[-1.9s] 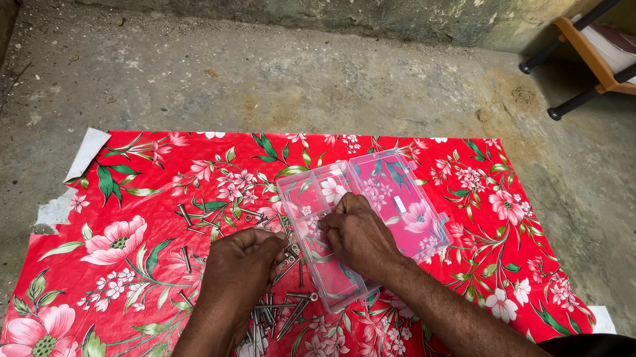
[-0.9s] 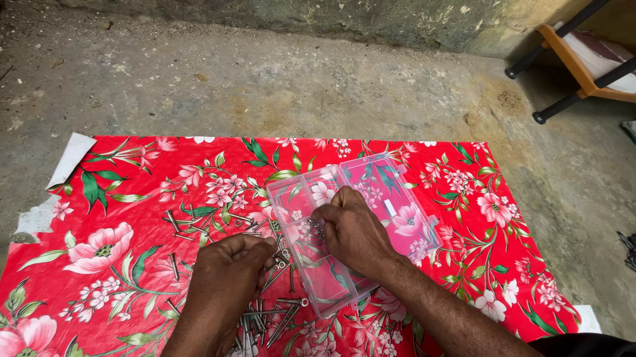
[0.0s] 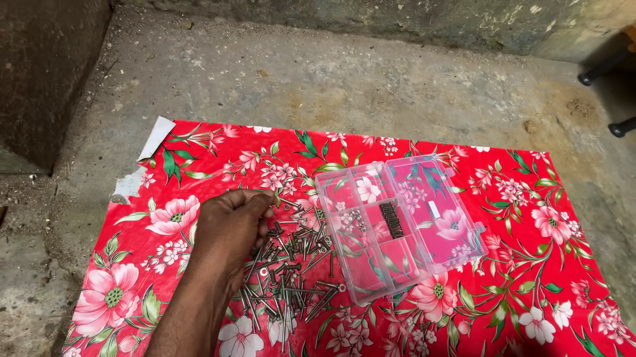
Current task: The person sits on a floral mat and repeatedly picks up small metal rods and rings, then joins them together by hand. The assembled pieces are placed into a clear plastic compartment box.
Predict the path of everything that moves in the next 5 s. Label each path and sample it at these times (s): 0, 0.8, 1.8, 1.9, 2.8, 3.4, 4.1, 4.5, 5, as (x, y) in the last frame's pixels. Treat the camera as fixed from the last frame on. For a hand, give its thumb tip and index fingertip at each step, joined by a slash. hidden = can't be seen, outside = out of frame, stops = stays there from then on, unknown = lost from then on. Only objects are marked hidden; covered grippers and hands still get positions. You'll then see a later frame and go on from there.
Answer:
left hand: (269, 197)/(272, 208) (274, 200)/(280, 203) (284, 228)/(294, 222) (287, 242)/(304, 232) (293, 274)/(295, 242) (297, 268)/(305, 240) (300, 267)/(301, 245) (304, 262)/(299, 250) (305, 256)/(300, 252)
right hand: (345, 348)/(343, 337) (336, 272)/(319, 246) (342, 261)/(342, 257) (340, 261)/(337, 254) (343, 255)/(327, 245) (340, 259)/(321, 247) (333, 266)/(332, 259) (333, 265)/(328, 258) (333, 266)/(321, 254)

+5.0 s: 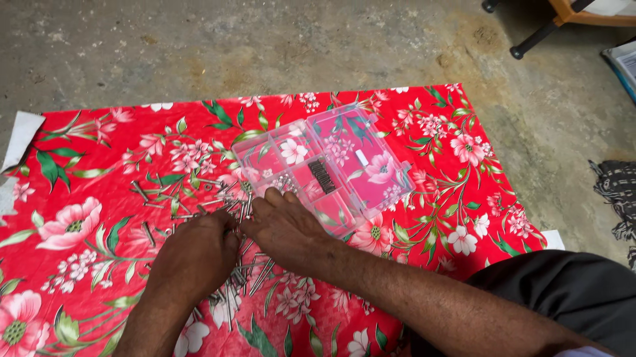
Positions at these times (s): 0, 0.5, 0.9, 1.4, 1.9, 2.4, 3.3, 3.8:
left hand: (233, 235)/(229, 232) (231, 205)/(229, 199) (249, 202)/(238, 185) (248, 197)/(244, 179) (236, 190)/(236, 176) (235, 190)/(244, 189) stops
right hand: (267, 238)/(252, 229) (246, 204)/(248, 206) (254, 188)/(249, 194) (257, 179)/(250, 193) (258, 181)/(245, 181) (250, 192)/(242, 176) (249, 196)/(243, 179) (248, 198)/(248, 179)

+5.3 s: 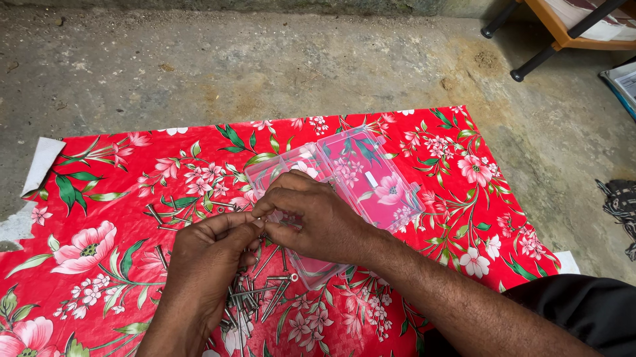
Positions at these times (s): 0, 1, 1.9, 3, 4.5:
small silver nut: (258, 219) hidden (297, 208) (295, 205) hidden
left hand: (257, 225)/(262, 224) (255, 220)/(262, 219) (243, 219)/(253, 223) (242, 221)/(254, 223) (183, 275)/(182, 238)
right hand: (266, 228)/(257, 216) (265, 228)/(256, 212) (301, 219)/(296, 206) (295, 215)/(298, 197) (285, 301)/(233, 274)

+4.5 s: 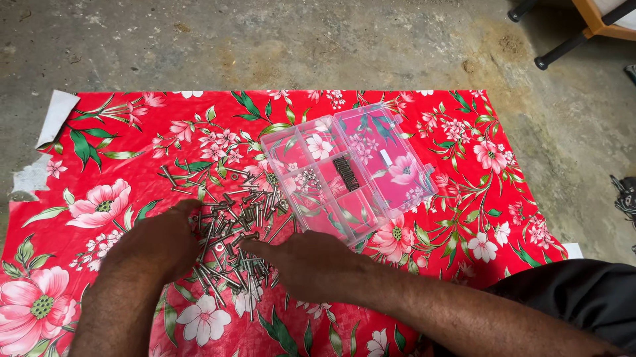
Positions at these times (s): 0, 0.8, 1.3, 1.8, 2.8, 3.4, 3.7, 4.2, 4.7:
left hand: (196, 241)/(195, 205) (206, 247)/(206, 215) (189, 234)/(192, 210) (217, 217)/(215, 211) (245, 200)/(241, 193) (274, 198)/(270, 177) (277, 199)/(275, 177) (278, 198)/(277, 174) (282, 194)/(283, 172)
right hand: (298, 273)/(247, 243) (295, 250)/(272, 223) (297, 260)/(273, 235) (292, 244)/(278, 229) (281, 201)/(281, 192) (284, 186)/(271, 174) (286, 188)/(271, 170) (289, 185)/(276, 164) (291, 178)/(275, 161)

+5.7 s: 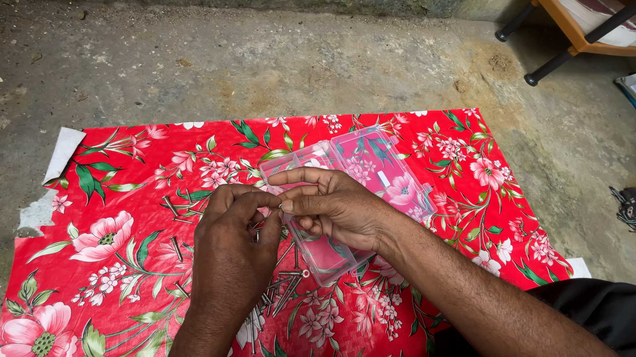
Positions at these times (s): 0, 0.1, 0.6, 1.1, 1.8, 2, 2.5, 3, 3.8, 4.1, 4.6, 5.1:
small silver nut: (280, 206) (280, 208) (281, 206) (279, 204) (278, 203) (279, 204) (282, 208) (281, 210) (280, 211) (282, 208) (308, 203) hidden
short metal screw: (277, 207) (277, 207) (274, 205) (273, 204) (272, 203) (273, 204) (277, 209) (277, 211) (275, 210) (278, 208) (306, 204) hidden
right hand: (290, 206)/(274, 182) (292, 206)/(275, 181) (291, 206)/(282, 208) (291, 204)/(281, 202) (289, 198)/(281, 203) (290, 200)/(281, 203) (291, 203)/(278, 203) (292, 208)/(278, 209) (289, 208)/(275, 209) (294, 203)/(283, 205) (316, 213)/(315, 207) (311, 217)/(313, 212)

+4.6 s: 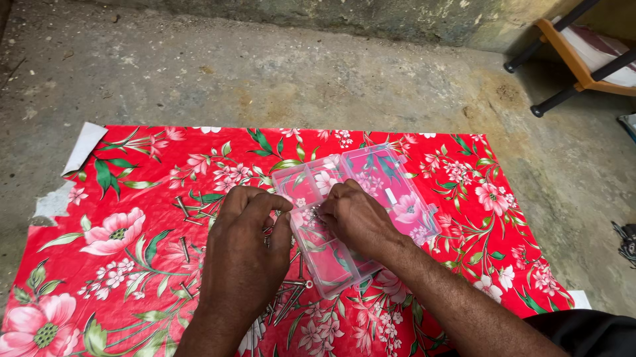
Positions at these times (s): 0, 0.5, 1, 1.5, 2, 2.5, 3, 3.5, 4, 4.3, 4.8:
left hand: (286, 219)/(284, 207) (285, 217)/(286, 210) (285, 217)/(285, 207) (285, 218)/(283, 210) (283, 218)/(283, 212) (282, 220)/(282, 210) (280, 220)/(279, 211) (275, 219)/(275, 211) (195, 190)/(181, 216) (192, 215)/(187, 219) (190, 261)/(196, 249)
right hand: (325, 221)/(325, 215) (320, 225)/(323, 220) (321, 223)/(327, 212) (323, 215)/(314, 205) (329, 220)/(310, 210) (329, 225)/(310, 215) (328, 229)/(311, 222) (328, 223)/(310, 221) (318, 211)/(305, 204) (303, 214)/(298, 205) (300, 227)/(293, 217)

